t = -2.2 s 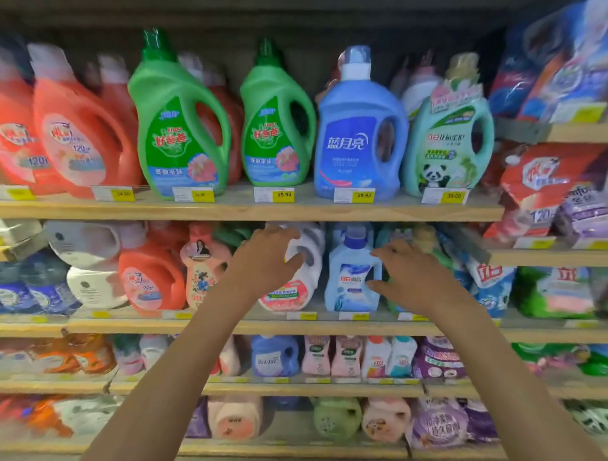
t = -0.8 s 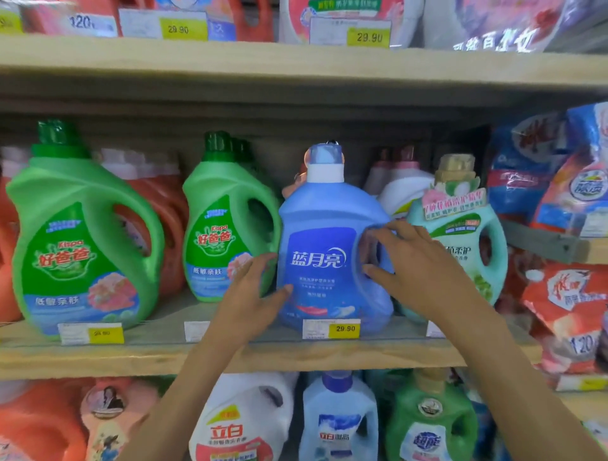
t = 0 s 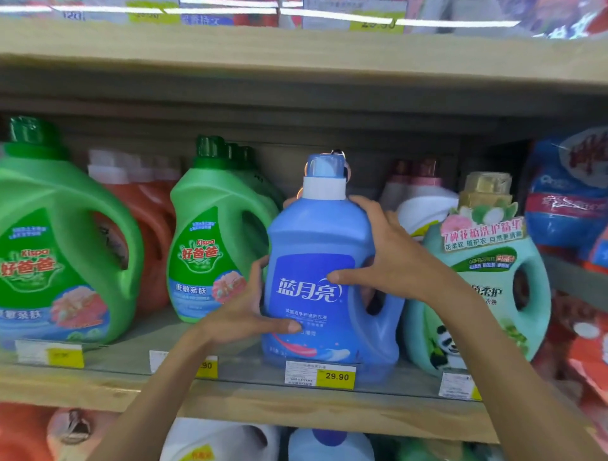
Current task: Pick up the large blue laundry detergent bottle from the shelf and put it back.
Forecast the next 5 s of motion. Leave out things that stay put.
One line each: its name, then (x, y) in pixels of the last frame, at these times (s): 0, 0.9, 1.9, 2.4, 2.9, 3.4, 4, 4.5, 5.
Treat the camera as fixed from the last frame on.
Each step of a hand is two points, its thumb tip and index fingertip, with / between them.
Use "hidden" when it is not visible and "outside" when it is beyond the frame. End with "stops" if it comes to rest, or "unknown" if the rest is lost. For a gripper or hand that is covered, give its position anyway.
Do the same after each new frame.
large blue detergent bottle: (325, 278) (319, 283) (285, 256) (160, 399) outside hidden hidden hidden hidden
left hand: (295, 329)/(281, 261) (299, 338)/(269, 261) (263, 334)/(218, 241) outside/(113, 316) outside unknown
right hand: (328, 279)/(346, 196) (330, 290)/(346, 198) (300, 290)/(335, 136) (174, 396)/(249, 192) outside unknown

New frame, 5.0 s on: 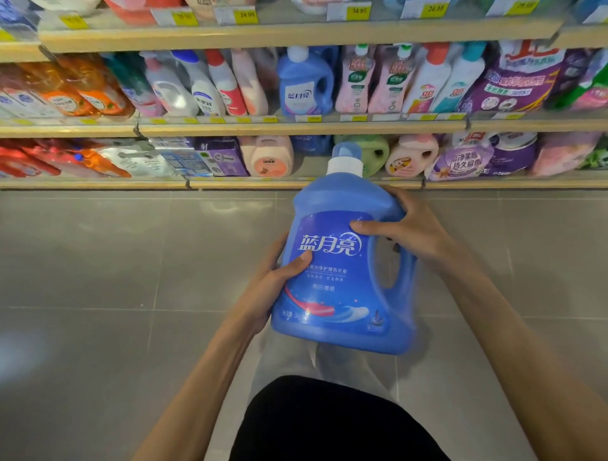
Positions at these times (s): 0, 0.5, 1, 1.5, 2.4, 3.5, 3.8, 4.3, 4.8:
large blue detergent bottle: (344, 255) (285, 166) (292, 155) (298, 177) (312, 179) (315, 155) stops
left hand: (313, 256)/(308, 237) (277, 186)/(272, 170) (288, 180)/(278, 164) (294, 192)/(289, 180) (305, 185)/(298, 173) (310, 167)/(298, 141) (308, 170)/(298, 146) (306, 169)/(299, 149) (303, 172)/(300, 154)
right hand: (351, 223)/(368, 191) (310, 163)/(330, 141) (311, 162)/(323, 143) (311, 177)/(322, 163) (316, 170)/(322, 154) (320, 160)/(329, 132) (320, 165)/(328, 136) (320, 165)/(329, 137) (329, 166)/(332, 141)

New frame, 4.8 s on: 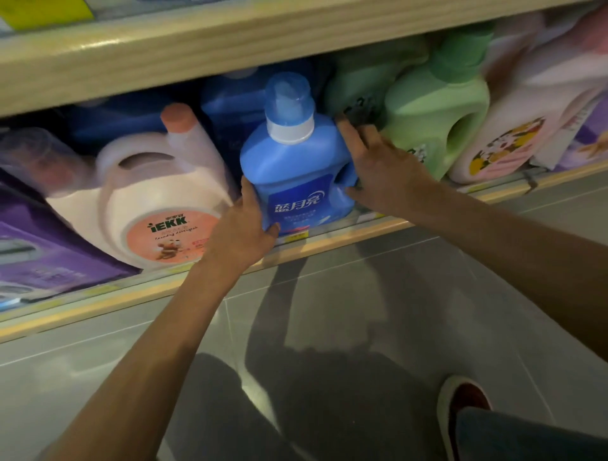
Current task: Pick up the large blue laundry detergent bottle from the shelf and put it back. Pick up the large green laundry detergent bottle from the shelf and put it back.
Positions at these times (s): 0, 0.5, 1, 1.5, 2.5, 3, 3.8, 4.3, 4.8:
large blue detergent bottle: (298, 173) (295, 128) (295, 128) (295, 128) (295, 128) (295, 128) hidden hidden hidden
left hand: (277, 226)/(254, 182) (255, 217)/(238, 191) outside/(11, 88) unknown
right hand: (346, 191)/(342, 118) (366, 202)/(362, 158) (391, 75)/(354, 30) unknown

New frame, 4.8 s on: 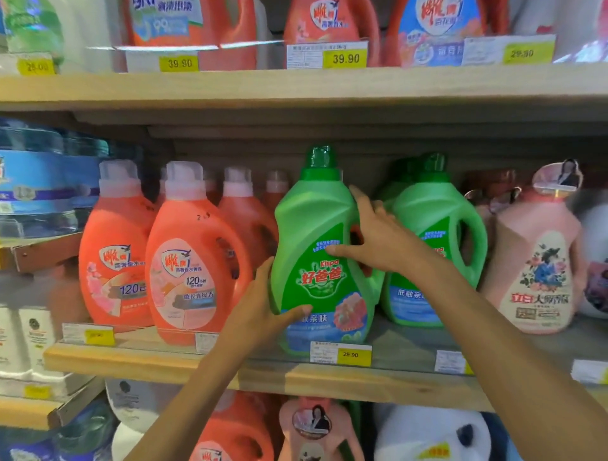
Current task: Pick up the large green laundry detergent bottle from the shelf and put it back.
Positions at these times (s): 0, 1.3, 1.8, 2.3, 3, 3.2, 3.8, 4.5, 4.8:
large green detergent bottle: (324, 261) (330, 260) (389, 264) (447, 264) (454, 263) (456, 262) (443, 322) stops
left hand: (313, 311)/(280, 257) (312, 311)/(290, 266) (373, 316)/(349, 271) (461, 321)/(408, 271) (459, 319)/(429, 273) (457, 320)/(430, 272) (476, 376)/(447, 324) outside outside
right hand: (325, 251)/(352, 185) (328, 251)/(363, 188) (401, 255)/(434, 189) (476, 259)/(506, 191) (495, 258)/(529, 194) (494, 259)/(529, 195) (547, 372)/(540, 319) outside outside

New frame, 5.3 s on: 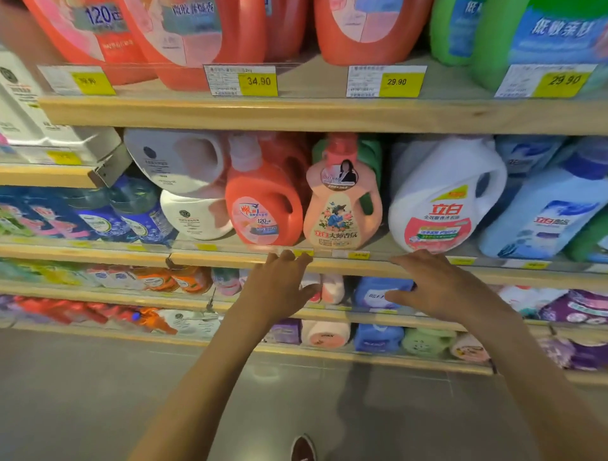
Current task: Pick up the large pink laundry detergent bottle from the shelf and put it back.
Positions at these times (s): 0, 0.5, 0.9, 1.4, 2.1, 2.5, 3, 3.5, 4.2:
large pink detergent bottle: (341, 202) (341, 202) (343, 205) (343, 211) (344, 212) (346, 213) (342, 224) (330, 226) (301, 322)
left hand: (318, 284)/(310, 255) (313, 254)/(308, 233) (324, 230)/(313, 209) (338, 232)/(317, 208) (336, 240)/(321, 205) (335, 241)/(319, 206) (337, 242)/(323, 225) (307, 272)/(286, 222) (240, 374)/(235, 309)
right hand: (385, 293)/(388, 254) (374, 272)/(385, 244) (365, 215)/(373, 191) (353, 215)/(373, 166) (351, 223)/(374, 168) (352, 229)/(373, 172) (353, 232)/(375, 189) (335, 254)/(364, 183) (296, 330)/(344, 261)

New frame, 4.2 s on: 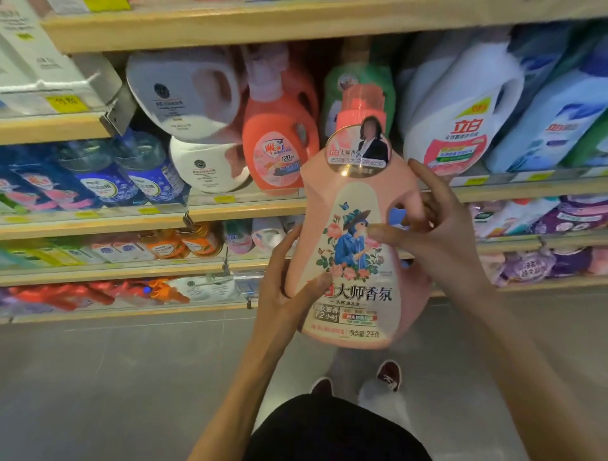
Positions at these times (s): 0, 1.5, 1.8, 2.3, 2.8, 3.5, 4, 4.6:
large pink detergent bottle: (359, 238) outside outside outside outside outside outside outside
left hand: (329, 278)/(303, 228) outside outside outside outside outside outside outside
right hand: (373, 233)/(409, 163) outside outside outside outside outside outside outside

